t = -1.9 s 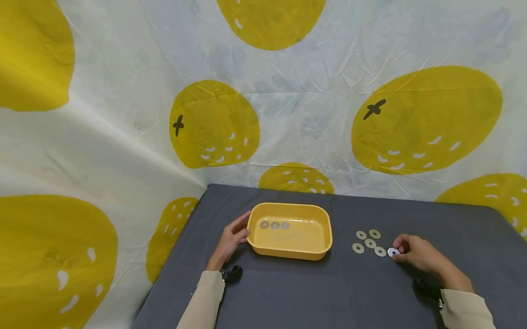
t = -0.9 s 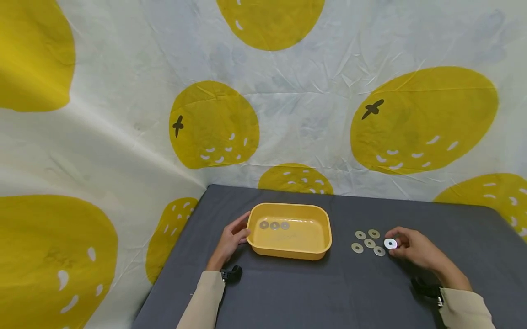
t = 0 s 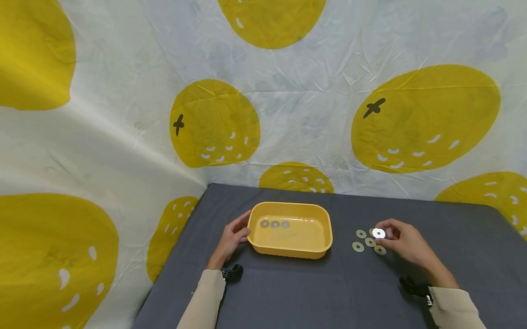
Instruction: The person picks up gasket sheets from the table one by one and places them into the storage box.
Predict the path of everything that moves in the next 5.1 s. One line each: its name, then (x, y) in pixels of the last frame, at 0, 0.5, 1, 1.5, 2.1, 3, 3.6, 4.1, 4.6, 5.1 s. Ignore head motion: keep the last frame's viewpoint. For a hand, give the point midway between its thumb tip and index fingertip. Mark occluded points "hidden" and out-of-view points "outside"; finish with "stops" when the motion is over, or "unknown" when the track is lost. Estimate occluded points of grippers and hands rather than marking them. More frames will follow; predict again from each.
round metal gasket: (379, 233) (371, 231) (357, 223) (341, 220) (318, 217) (295, 217) (293, 220) (294, 220) (295, 221) (296, 226)
right hand: (382, 237) (375, 234) (362, 227) (345, 223) (323, 220) (300, 220) (297, 222) (298, 222) (299, 223) (297, 214)

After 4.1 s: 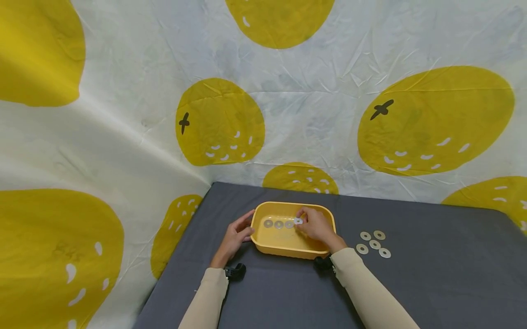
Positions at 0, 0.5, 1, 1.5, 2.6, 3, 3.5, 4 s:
right hand: (301, 223) (303, 224) (301, 216) (345, 211) (386, 235) (388, 235) (384, 234) (380, 228)

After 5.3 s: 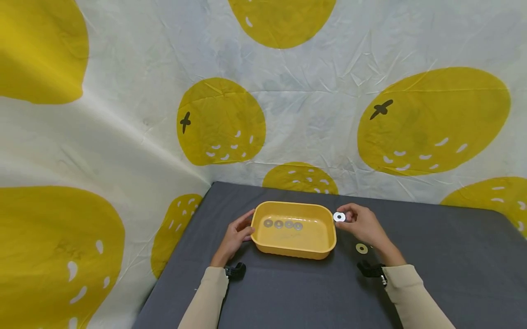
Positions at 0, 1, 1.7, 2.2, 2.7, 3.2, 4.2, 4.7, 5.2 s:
round metal gasket: (339, 217) (309, 215) (289, 220) (281, 220) (270, 224) (265, 225) (264, 228) stops
right hand: (343, 219) (313, 219) (293, 223) (283, 224) (273, 228) (268, 228) (267, 230) (269, 220) (297, 206)

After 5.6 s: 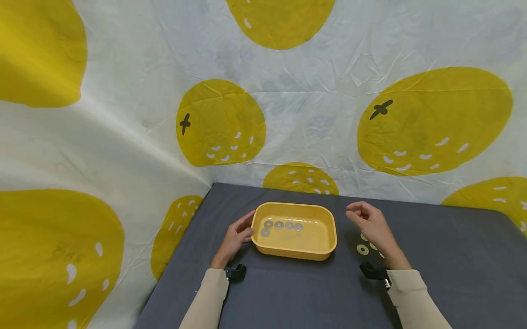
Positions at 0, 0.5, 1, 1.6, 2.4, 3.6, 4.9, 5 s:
round metal gasket: (373, 246) (373, 246) (373, 246) (375, 242) (377, 234) (370, 222) (342, 224) (338, 222)
right hand: (352, 211) (376, 233) (381, 245) (382, 245) (379, 234) (373, 227) (347, 227) (342, 226)

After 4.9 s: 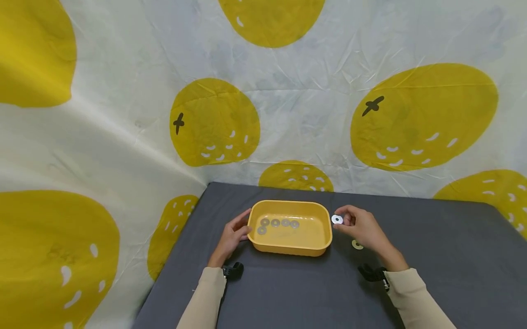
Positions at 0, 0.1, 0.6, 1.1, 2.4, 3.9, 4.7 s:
round metal gasket: (337, 219) (333, 218) (310, 214) (290, 216) (274, 227) stops
right hand: (341, 223) (337, 222) (313, 218) (293, 219) (277, 230) (308, 206) (366, 226)

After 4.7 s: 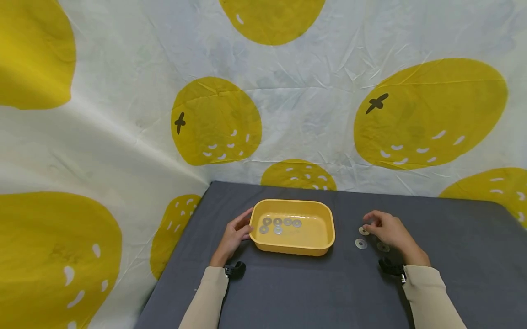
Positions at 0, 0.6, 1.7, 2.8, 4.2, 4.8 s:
round metal gasket: (364, 230) (363, 231) (365, 228) (353, 218) (327, 221) (312, 220)
right hand: (369, 226) (370, 233) (368, 228) (356, 221) (331, 225) (314, 223)

